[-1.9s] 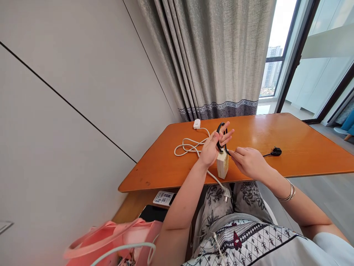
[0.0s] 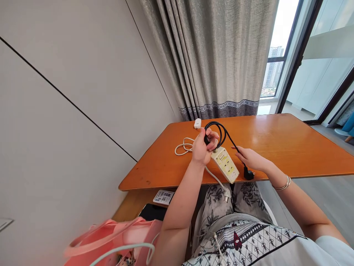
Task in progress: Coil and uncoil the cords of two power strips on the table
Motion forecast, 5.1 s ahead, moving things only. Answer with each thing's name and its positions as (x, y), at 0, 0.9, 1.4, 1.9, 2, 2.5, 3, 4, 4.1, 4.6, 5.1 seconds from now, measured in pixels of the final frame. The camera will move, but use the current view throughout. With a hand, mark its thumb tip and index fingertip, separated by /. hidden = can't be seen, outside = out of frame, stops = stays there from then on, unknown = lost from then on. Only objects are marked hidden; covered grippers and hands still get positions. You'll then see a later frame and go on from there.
cream power strip with black cord: (225, 164) (226, 165) (229, 174) (231, 175) (231, 176) (226, 177) (227, 175) (239, 152) stops
left hand: (203, 122)/(206, 135) (225, 135)/(226, 143) (229, 133)/(231, 144) (231, 136)/(232, 145) (233, 135)/(232, 142) (234, 137)/(231, 145) (219, 125)/(222, 139) (216, 131)/(217, 142) (221, 134)/(221, 145) (230, 142)/(228, 149) (229, 143)/(234, 149)
right hand: (236, 153)/(231, 149) (234, 145)/(231, 145) (230, 139)/(232, 115) (230, 137)/(236, 129) (230, 136)/(238, 129) (228, 139)/(236, 132) (234, 150)/(234, 137) (243, 154)/(252, 128) (242, 146)/(250, 125) (240, 143)/(237, 141) (236, 142)/(236, 141)

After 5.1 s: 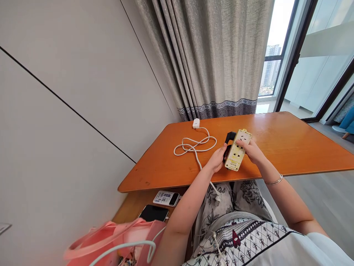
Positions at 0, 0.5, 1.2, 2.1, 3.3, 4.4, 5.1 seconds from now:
cream power strip with black cord: (237, 150) (236, 151) (237, 152) (236, 147) hidden (260, 129) (260, 129)
left hand: (227, 143)/(233, 148) (236, 156)/(234, 146) (236, 157)/(231, 147) (233, 148)/(231, 140) (230, 154)/(228, 148) (225, 148)/(224, 144) (203, 143)/(202, 142)
right hand: (235, 141)/(235, 140) (235, 145)/(233, 143) (238, 148)/(234, 137) (238, 142)/(235, 138) unknown

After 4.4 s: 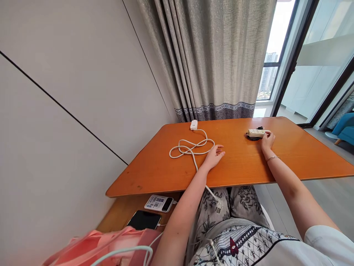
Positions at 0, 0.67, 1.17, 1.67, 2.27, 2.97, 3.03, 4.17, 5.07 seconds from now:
white power strip with blue sockets and white cord: (194, 125) (194, 125) (194, 127) (194, 127) (194, 127) (194, 130) (194, 130) (192, 140) (218, 152)
left hand: (223, 152)/(223, 148) (200, 146)/(200, 144) (207, 154)/(202, 158) (208, 146)/(213, 138) (220, 147)/(224, 144) (211, 139)/(210, 144) (211, 135)/(207, 141) (142, 119)/(148, 133) (227, 143)/(223, 148)
right hand: (266, 134)/(265, 132) (204, 192)/(206, 184) (260, 150)/(256, 150) (300, 140)/(299, 143) (228, 159)/(228, 153) (242, 145)/(246, 144) (243, 145)/(246, 143) (275, 134)/(273, 137) (257, 127)/(246, 134)

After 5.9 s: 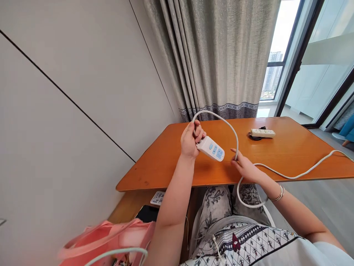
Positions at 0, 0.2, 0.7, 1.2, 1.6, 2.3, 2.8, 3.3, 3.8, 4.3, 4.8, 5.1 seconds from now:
white power strip with blue sockets and white cord: (211, 149) (209, 151) (220, 152) (219, 181) (220, 188) (219, 185) (219, 169) (220, 179) (223, 203) (215, 207) (209, 195) (214, 187)
left hand: (192, 117)/(197, 124) (197, 122)/(202, 125) (225, 139)/(228, 136) (227, 144)/(233, 154) (233, 147)/(232, 157) (199, 137)/(201, 146) (195, 135)/(207, 140) (223, 150)/(229, 144) (223, 149)/(226, 164) (213, 150)/(216, 163) (183, 140)/(188, 150) (185, 140)/(191, 150)
right hand: (233, 160)/(230, 150) (243, 153)/(244, 143) (229, 169)/(223, 162) (239, 140)/(231, 135) (238, 140)/(229, 142) (241, 160)/(237, 148) (247, 172)/(234, 163) (229, 195)/(230, 191) (226, 150)/(222, 141) (236, 153)/(228, 155) (247, 159)/(241, 150) (239, 167)/(232, 159)

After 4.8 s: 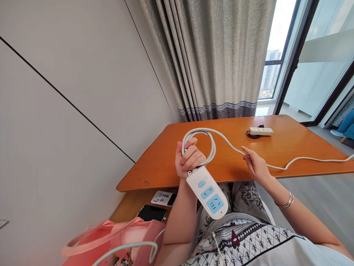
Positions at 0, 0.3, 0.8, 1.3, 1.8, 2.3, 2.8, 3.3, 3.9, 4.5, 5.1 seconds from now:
white power strip with blue sockets and white cord: (207, 192) (212, 184) (218, 179) (219, 200) (218, 204) (219, 203) (217, 173) (218, 179) (218, 206) (217, 170) (214, 191)
left hand: (181, 139)/(186, 148) (183, 139)/(189, 148) (215, 153)/(219, 157) (224, 160)/(231, 171) (222, 156)/(225, 166) (208, 151)/(214, 161) (190, 138)/(197, 148) (227, 156)/(226, 157) (205, 154)/(215, 165) (207, 149)/(210, 150) (229, 156)/(231, 162)
right hand: (245, 157)/(239, 148) (237, 164)/(230, 157) (231, 181)/(234, 183) (227, 168)/(231, 157) (231, 153)/(229, 152) (238, 151)/(227, 142) (239, 170)/(231, 157) (229, 173)/(226, 175) (236, 142)/(227, 149) (241, 169)/(229, 160) (227, 158)/(229, 161)

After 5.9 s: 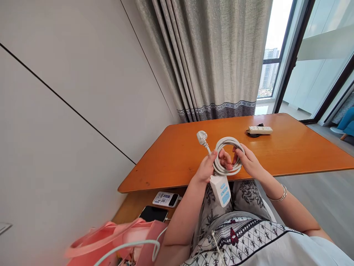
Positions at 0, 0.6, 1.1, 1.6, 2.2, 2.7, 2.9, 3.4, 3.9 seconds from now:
white power strip with blue sockets and white cord: (221, 190) (224, 183) (224, 172) (231, 151) (239, 149) (241, 153) (241, 155) (240, 158) (263, 154)
left hand: (217, 150)/(220, 157) (226, 146)/(225, 152) (212, 137)/(208, 142) (222, 149)/(229, 152) (226, 152)/(227, 147) (227, 161)/(228, 152) (224, 151)/(227, 155) (229, 150)/(228, 147) (248, 157)/(246, 152)
right hand: (233, 149)/(232, 153) (234, 149)/(233, 152) (227, 187)/(224, 169) (236, 144)/(233, 136) (241, 149)/(241, 146) (245, 153)/(243, 149) (244, 154)/(242, 150) (243, 157)/(242, 152) (266, 154)/(266, 152)

